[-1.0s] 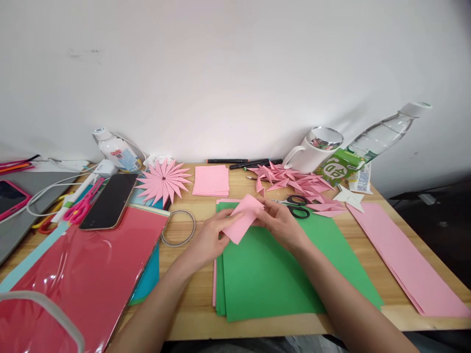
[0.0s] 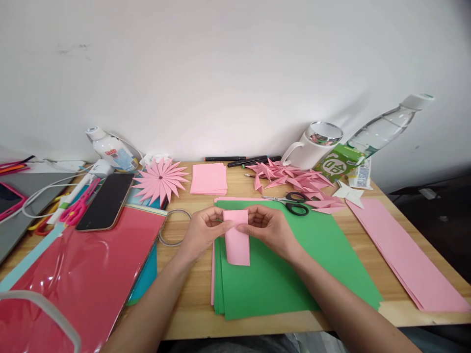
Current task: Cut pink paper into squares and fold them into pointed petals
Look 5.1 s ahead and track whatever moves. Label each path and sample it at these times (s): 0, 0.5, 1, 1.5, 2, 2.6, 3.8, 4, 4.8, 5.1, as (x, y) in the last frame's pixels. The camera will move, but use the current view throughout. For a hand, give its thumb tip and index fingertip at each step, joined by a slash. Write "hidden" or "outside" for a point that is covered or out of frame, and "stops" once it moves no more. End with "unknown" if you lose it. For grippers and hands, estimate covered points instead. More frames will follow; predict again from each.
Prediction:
pink paper square: (237, 237) (237, 237) (237, 238) (238, 238) (234, 232) (233, 216) (235, 216) (236, 215) (236, 218) (237, 220)
left hand: (238, 225)/(232, 219) (238, 225)/(230, 219) (238, 225)/(230, 220) (239, 225)/(231, 219) (229, 214)/(226, 217) (220, 206)/(214, 209) (223, 206)/(216, 208) (224, 208)/(217, 208) (225, 211)/(220, 213) (225, 214)/(222, 220)
right hand: (239, 232)/(241, 219) (239, 230)/(240, 221) (239, 228)/(239, 223) (239, 229)/(240, 224) (237, 232)/(237, 227) (245, 218)/(250, 211) (249, 212)/(255, 211) (250, 211)/(255, 210) (249, 213)/(253, 212) (247, 213)/(254, 212)

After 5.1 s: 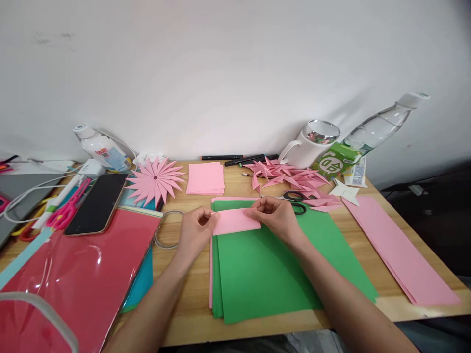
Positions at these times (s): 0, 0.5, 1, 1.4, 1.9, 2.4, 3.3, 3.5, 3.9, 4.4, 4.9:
left hand: (222, 215)/(219, 221) (220, 219)/(221, 219) (227, 222)/(229, 228) (230, 221)/(232, 224) (239, 234)/(232, 228) (231, 241)/(224, 233) (214, 236)/(230, 218) (214, 235)/(232, 216) (219, 228)/(227, 233) (221, 243)/(231, 233) (229, 250)/(238, 244)
right hand: (245, 214)/(252, 212) (246, 216)/(248, 215) (244, 218)/(240, 222) (243, 226)/(243, 232) (240, 229)/(240, 233) (251, 229)/(253, 235) (264, 221)/(255, 212) (255, 221)/(250, 214) (249, 258)/(245, 257) (241, 254)/(237, 243) (242, 254)/(241, 240)

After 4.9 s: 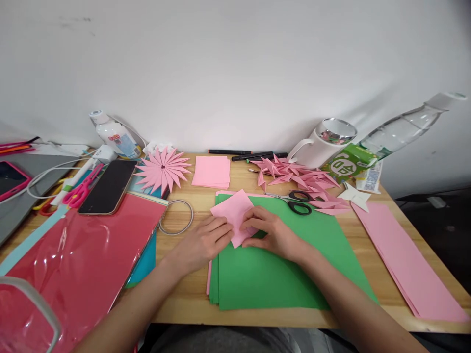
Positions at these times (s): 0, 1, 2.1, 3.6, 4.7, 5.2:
left hand: (228, 241)/(237, 237) (237, 257)/(245, 244) (234, 258)/(246, 244) (251, 266)/(244, 236) (242, 260)/(244, 240) (234, 244)/(241, 240)
right hand: (241, 246)/(241, 233) (248, 228)/(245, 227) (250, 230)/(239, 229) (250, 231)/(240, 225) (249, 234)/(251, 240) (246, 232)/(248, 236)

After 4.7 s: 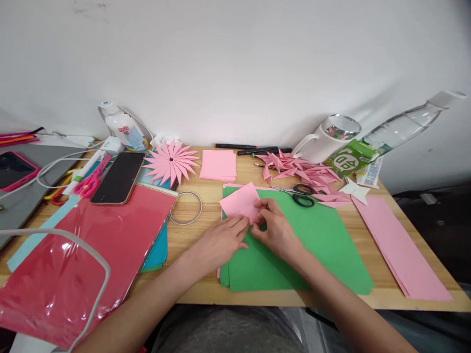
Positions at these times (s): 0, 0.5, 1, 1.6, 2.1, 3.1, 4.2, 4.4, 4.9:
pink paper square: (241, 204) (241, 203) (241, 203) (241, 204) (246, 206) (252, 210) (249, 205) stops
left hand: (250, 246)/(251, 229) (242, 231)/(248, 229) unknown
right hand: (256, 223)/(258, 228) (253, 221)/(255, 225) (253, 220)/(254, 225) (250, 219)/(253, 223) (277, 219)/(257, 212) (258, 231)/(258, 231) (257, 221)/(251, 220) stops

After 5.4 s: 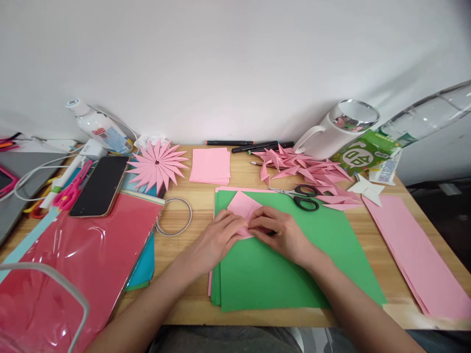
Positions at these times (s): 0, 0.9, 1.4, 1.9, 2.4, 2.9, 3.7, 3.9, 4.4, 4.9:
pink paper square: (243, 212) (248, 217) (249, 220) (250, 224) (253, 234) (248, 229) (248, 227) (248, 227) (249, 227) (244, 226)
left hand: (245, 238)/(249, 235) (239, 245)/(248, 246) (225, 249)/(233, 252) (228, 245)/(234, 240) (240, 245)/(241, 233) (240, 249)/(242, 243) (245, 249)/(246, 237) (239, 246)/(245, 238) (244, 250)/(245, 237) (244, 269)/(246, 246)
right hand: (252, 230)/(248, 232) (266, 232)/(264, 236) (275, 231)/(271, 230) (272, 250)/(256, 236) (264, 260)/(257, 260) (251, 238)/(253, 237) (253, 232)/(256, 236) (253, 232)/(257, 235) (256, 234)/(256, 237) (254, 266)/(244, 242)

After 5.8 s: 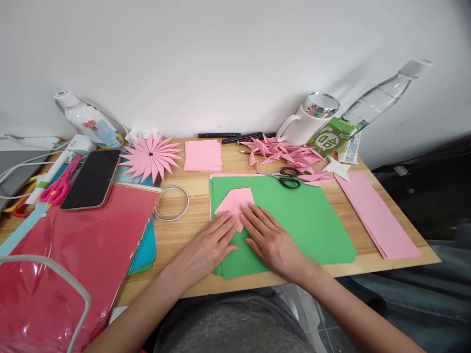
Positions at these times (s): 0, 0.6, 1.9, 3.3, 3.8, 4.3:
left hand: (237, 248)/(240, 226) (235, 248)/(240, 226) (234, 250)/(239, 229) (240, 258)/(241, 230) (239, 255)/(242, 230) (238, 255)/(241, 232)
right hand: (247, 238)/(237, 217) (250, 241)/(237, 220) (247, 240)/(235, 219) (248, 241)/(237, 218) (256, 230)/(243, 225) (264, 205)/(256, 203)

